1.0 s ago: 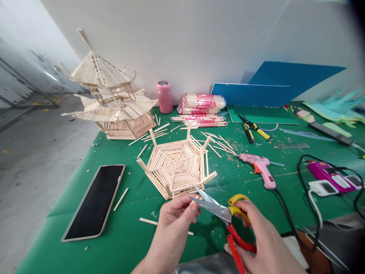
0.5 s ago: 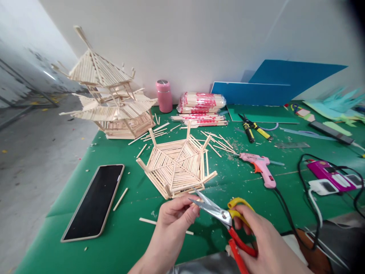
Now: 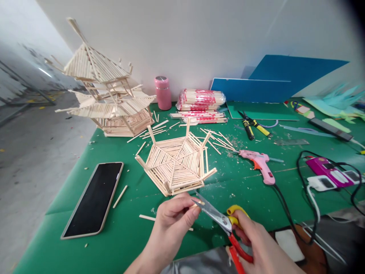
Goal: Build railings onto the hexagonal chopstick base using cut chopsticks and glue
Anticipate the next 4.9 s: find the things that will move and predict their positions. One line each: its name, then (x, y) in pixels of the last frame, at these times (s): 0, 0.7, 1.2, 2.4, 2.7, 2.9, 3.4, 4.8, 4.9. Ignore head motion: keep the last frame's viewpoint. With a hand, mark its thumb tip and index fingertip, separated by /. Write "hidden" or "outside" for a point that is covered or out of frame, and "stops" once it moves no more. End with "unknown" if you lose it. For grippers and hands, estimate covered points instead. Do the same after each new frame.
scissors with red and yellow handles: (226, 225) (225, 221) (226, 223) (225, 226) (224, 224) (223, 225) (225, 221) (224, 225) (237, 220)
bunch of short cut chopstick pieces: (198, 204) (199, 202) (200, 205) (201, 211) (200, 211) (202, 209) (201, 208) (208, 220) (202, 207)
left hand: (199, 210)/(202, 210) (202, 208)/(201, 206) (203, 210)/(204, 210) (203, 215)/(206, 223) (202, 213)/(207, 220) (199, 215)/(211, 217) (203, 213)/(206, 216) (206, 218)/(213, 223) (203, 211)/(208, 216)
right hand: (233, 247)/(227, 227) (230, 245)/(228, 227) (229, 248)/(225, 222) (232, 252)/(226, 233) (226, 246)/(223, 226) (225, 248)/(220, 231) (231, 238)/(230, 228) (227, 239)/(231, 234) (228, 227)/(234, 227)

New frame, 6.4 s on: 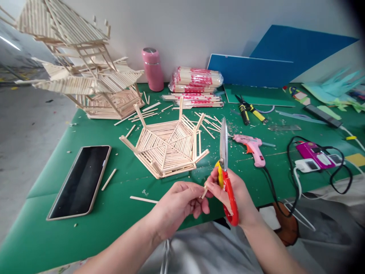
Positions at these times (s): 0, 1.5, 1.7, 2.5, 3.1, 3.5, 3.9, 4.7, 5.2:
scissors with red and yellow handles: (225, 170) (222, 170) (231, 168) (228, 196) (226, 200) (226, 202) (227, 210) (229, 161) (237, 162)
bunch of short cut chopstick pieces: (204, 193) (206, 188) (209, 187) (199, 186) (195, 189) (194, 191) (189, 192) (179, 195) (168, 188)
left hand: (207, 189)/(210, 205) (213, 188)/(215, 200) (212, 189)/(214, 198) (204, 189)/(207, 196) (192, 194)/(202, 194) (191, 195)/(202, 198) (193, 206)/(204, 214) (183, 199)/(186, 205) unknown
right hand: (206, 184)/(214, 179) (206, 183)/(212, 176) (212, 179)/(218, 175) (226, 211)/(235, 202) (227, 215)/(231, 200) (225, 216)/(230, 201) (226, 217)/(236, 216) (240, 170)/(244, 159) (209, 169)/(206, 163)

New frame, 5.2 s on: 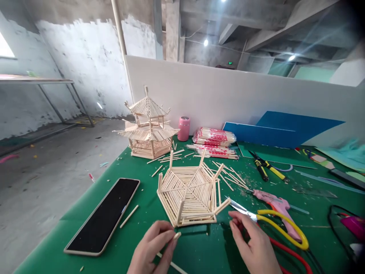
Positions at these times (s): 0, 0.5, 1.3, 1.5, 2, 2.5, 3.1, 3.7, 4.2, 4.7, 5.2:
hexagonal chopstick base with posts: (188, 189) (189, 190) (196, 187) (196, 181) (195, 168) (197, 166) (196, 163) (196, 163) (195, 161) (196, 158) (196, 162)
bunch of short cut chopstick pieces: (190, 237) (180, 228) (179, 194) (180, 185) (180, 166) (183, 156) (214, 172) (214, 169) (216, 167) (215, 162) (216, 169)
right hand: (232, 225)/(229, 217) (216, 223)/(213, 219) (228, 210)/(226, 202) (227, 202)/(225, 193) (224, 184)/(224, 177) (227, 175)/(226, 171) (261, 166)/(263, 157) (219, 168)/(211, 160) (329, 160)/(325, 161) unknown

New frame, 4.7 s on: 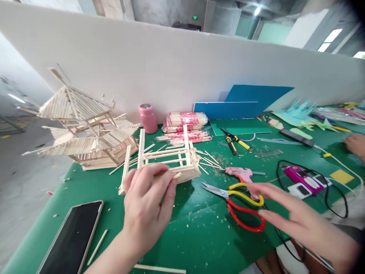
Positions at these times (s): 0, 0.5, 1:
hexagonal chopstick base with posts: (163, 163) (159, 170) (155, 168)
bunch of short cut chopstick pieces: (177, 176) (178, 187) (180, 187)
left hand: (171, 181)/(177, 178) (169, 190)/(177, 187) (170, 187)/(177, 187)

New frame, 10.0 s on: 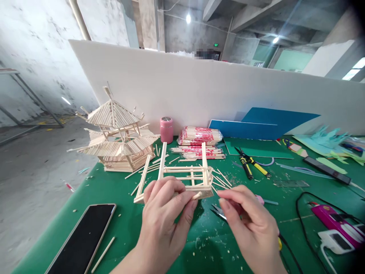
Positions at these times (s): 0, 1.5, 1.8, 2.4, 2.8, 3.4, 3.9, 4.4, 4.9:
bunch of short cut chopstick pieces: (197, 196) (201, 199) (203, 198) (206, 199) stops
left hand: (191, 198)/(200, 199) (195, 198)/(201, 198) (195, 198)/(201, 195) (200, 199)/(206, 198) stops
right hand: (224, 203)/(220, 197) (211, 173)/(206, 172) (212, 173)/(207, 171) (211, 175)/(203, 171) (211, 176)/(203, 172) (212, 173)/(206, 169) (211, 174)/(202, 167) (212, 174)/(203, 164) (208, 171)/(200, 167)

